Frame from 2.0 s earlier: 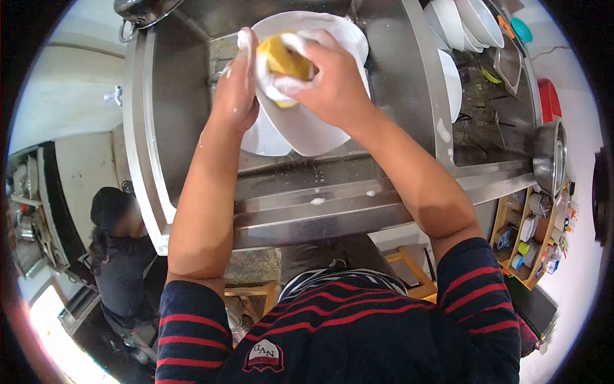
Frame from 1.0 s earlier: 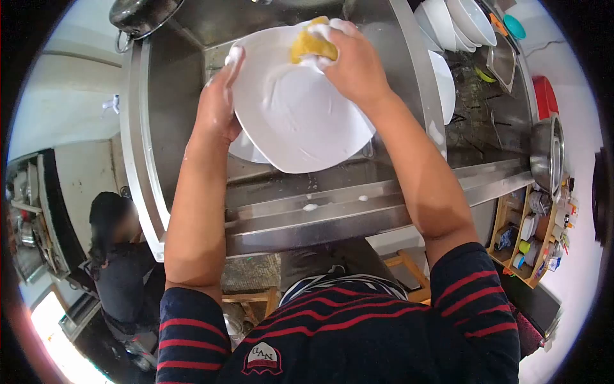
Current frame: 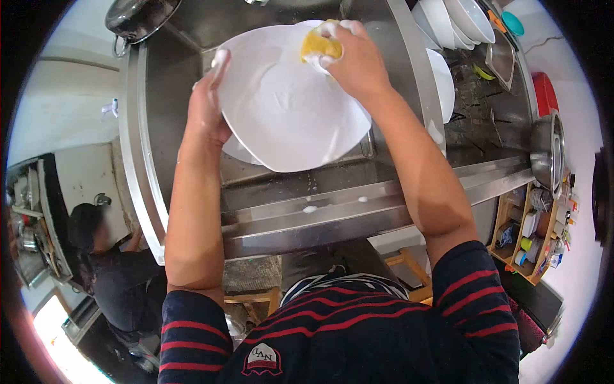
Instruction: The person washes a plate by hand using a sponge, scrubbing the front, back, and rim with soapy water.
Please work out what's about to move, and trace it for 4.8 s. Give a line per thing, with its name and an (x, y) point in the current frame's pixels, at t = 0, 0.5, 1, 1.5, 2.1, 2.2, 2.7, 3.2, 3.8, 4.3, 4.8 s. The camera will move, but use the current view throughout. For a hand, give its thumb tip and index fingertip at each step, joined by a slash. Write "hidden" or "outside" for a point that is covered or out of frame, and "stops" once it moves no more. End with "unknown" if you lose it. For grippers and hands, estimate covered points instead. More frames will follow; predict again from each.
white rounded-square plate: (293, 96) (302, 100) (273, 87) (254, 78) (294, 60) (299, 65) (311, 86) (278, 56) (278, 52) (243, 48) (274, 48)
yellow soapy sponge: (321, 46) (261, 96) (323, 77) (269, 105) (388, 9) (363, 10) (334, 18) (318, 39) (257, 101) (331, 46) (345, 31)
left hand: (224, 50)/(244, 54) (232, 48)/(265, 55) (201, 50)/(222, 53) (190, 54)/(217, 50) (235, 66)/(240, 47) (253, 71)/(258, 51) (286, 85)/(289, 70) (231, 62)/(230, 47) (220, 66)/(227, 52) (184, 63)/(187, 54) (212, 61)/(216, 43)
right hand: (325, 55)/(326, 29) (278, 110)/(256, 79) (332, 79)/(332, 57) (276, 119)/(267, 85) (369, 11)/(380, 5) (357, 14)/(373, 0) (338, 26)/(341, 5) (315, 56)/(314, 29) (268, 114)/(260, 100) (334, 47)/(341, 29) (348, 29)/(358, 13)

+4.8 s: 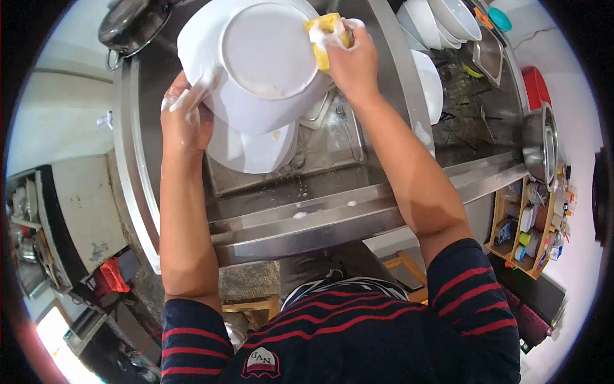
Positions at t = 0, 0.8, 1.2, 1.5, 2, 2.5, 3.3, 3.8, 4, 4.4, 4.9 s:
white rounded-square plate: (259, 60) (302, 90) (297, 90) (290, 86) (227, 63) (225, 58) (264, 63) (263, 62) (275, 74) (239, 59) (287, 99)
yellow soapy sponge: (327, 38) (268, 54) (268, 54) (328, 24) (303, 52) (229, 115) (340, 27) (329, 26) (319, 34) (280, 69) (293, 39)
left hand: (200, 75)/(204, 57) (273, 108)/(275, 94) (267, 103)/(270, 88) (255, 96)/(258, 79) (161, 81)/(165, 66) (164, 82)/(171, 71) (190, 90)/(200, 73) (221, 84)/(220, 63) (251, 94)/(251, 73) (196, 81)/(193, 65) (270, 115)/(270, 95)
right hand: (330, 36)/(340, 20) (276, 81)/(268, 44) (273, 85)/(269, 47) (330, 26)/(336, 2) (304, 51)/(317, 36) (241, 129)/(223, 101) (345, 26)/(348, 9) (333, 29)/(345, 3) (309, 40)/(324, 15) (283, 92)/(275, 64) (290, 61)/(296, 28)

